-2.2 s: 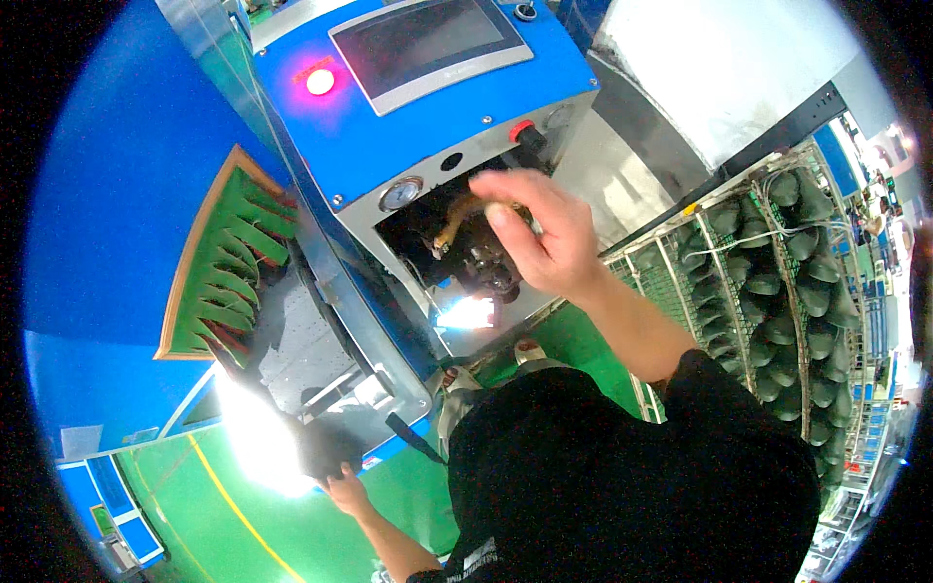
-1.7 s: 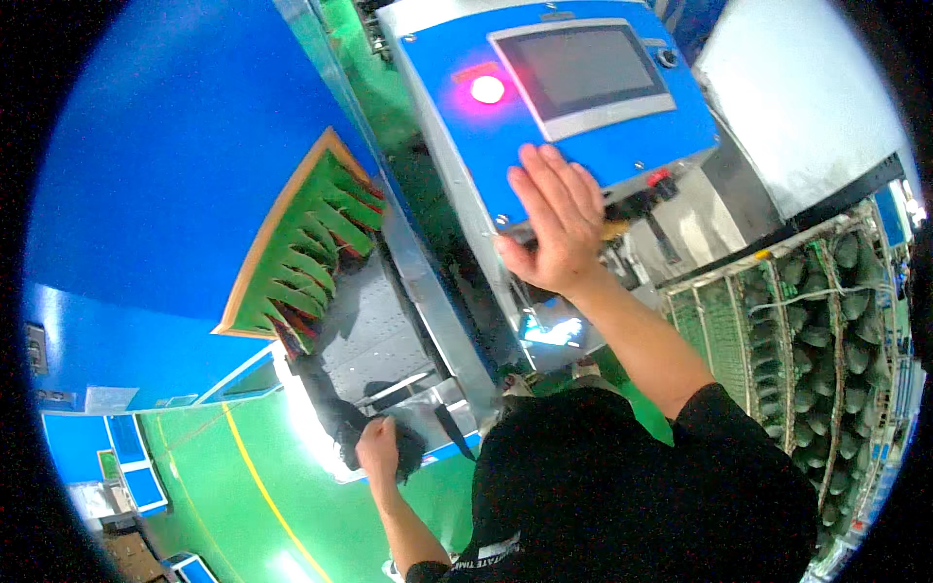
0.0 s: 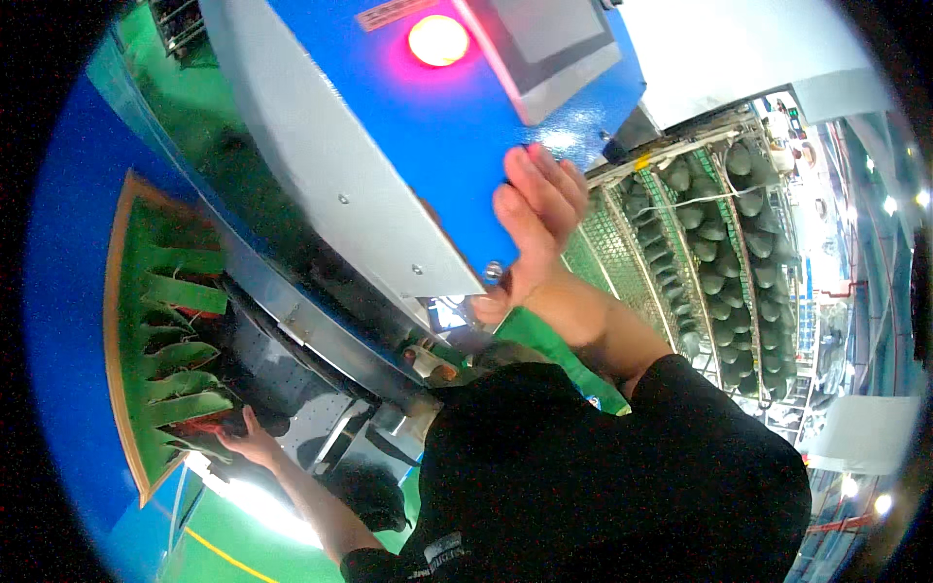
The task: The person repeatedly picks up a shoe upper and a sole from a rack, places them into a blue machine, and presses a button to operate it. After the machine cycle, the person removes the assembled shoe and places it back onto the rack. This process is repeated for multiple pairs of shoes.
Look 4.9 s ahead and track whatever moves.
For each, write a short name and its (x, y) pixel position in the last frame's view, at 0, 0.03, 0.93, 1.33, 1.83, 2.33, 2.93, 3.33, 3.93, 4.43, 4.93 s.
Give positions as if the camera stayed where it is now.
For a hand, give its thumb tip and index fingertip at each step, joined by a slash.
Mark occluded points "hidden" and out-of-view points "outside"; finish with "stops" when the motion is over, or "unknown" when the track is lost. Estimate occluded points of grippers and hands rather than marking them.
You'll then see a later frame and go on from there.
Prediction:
black shoe upper on a green last: (251, 408) (254, 409) (348, 437) (373, 445) (371, 456) (363, 454) (378, 453) (385, 453) (412, 459) (574, 333) (649, 281)
left hand: (240, 409)/(219, 430) (247, 409)/(228, 433) (364, 474)/(360, 451) (400, 477)/(398, 452) (384, 445)/(365, 483) (374, 448)/(356, 471) (380, 447)/(359, 478) (387, 448)/(366, 473) (411, 489)/(396, 466) (553, 406)/(509, 386) (513, 375)/(514, 332)
right hand: (503, 303)/(495, 186) (502, 302)/(495, 186) (465, 282)/(464, 193) (539, 322)/(531, 314) (554, 304)/(543, 298) (568, 296)/(560, 289) (546, 318)/(537, 306) (536, 333)/(528, 321) (553, 329)/(541, 313) (642, 362)/(619, 236) (678, 272)/(638, 254)

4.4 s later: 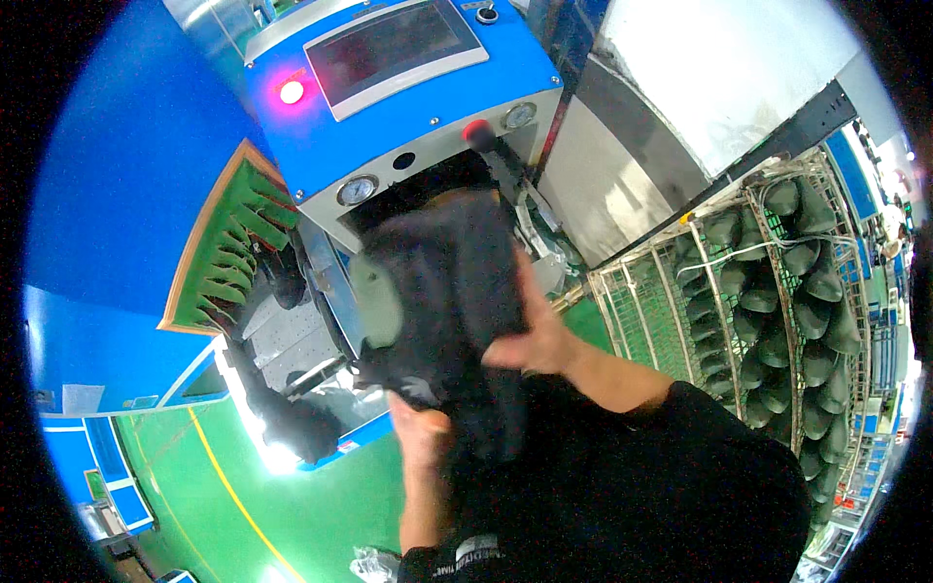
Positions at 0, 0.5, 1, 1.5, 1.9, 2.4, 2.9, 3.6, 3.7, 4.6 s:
black shoe upper on a green last: (445, 313) (583, 307) (572, 311) (595, 312) (623, 324) (584, 327) (587, 334) (588, 351) (591, 348) (602, 341)
left hand: (419, 386)/(403, 356) (360, 310)/(381, 282) (524, 345)/(492, 300) (458, 318)/(452, 300) (550, 372)/(549, 369) (523, 340)/(520, 322) (524, 345)/(522, 335) (534, 392)/(528, 395) (538, 389)/(534, 386) (540, 347)/(539, 341)
right hand: (485, 363)/(510, 228) (623, 302)/(583, 275) (613, 308)/(583, 276) (624, 337)/(622, 283) (655, 328)/(646, 295) (623, 310)/(596, 295) (628, 314)/(588, 289) (625, 340)/(590, 308) (631, 340)/(595, 312) (645, 324)/(605, 296)

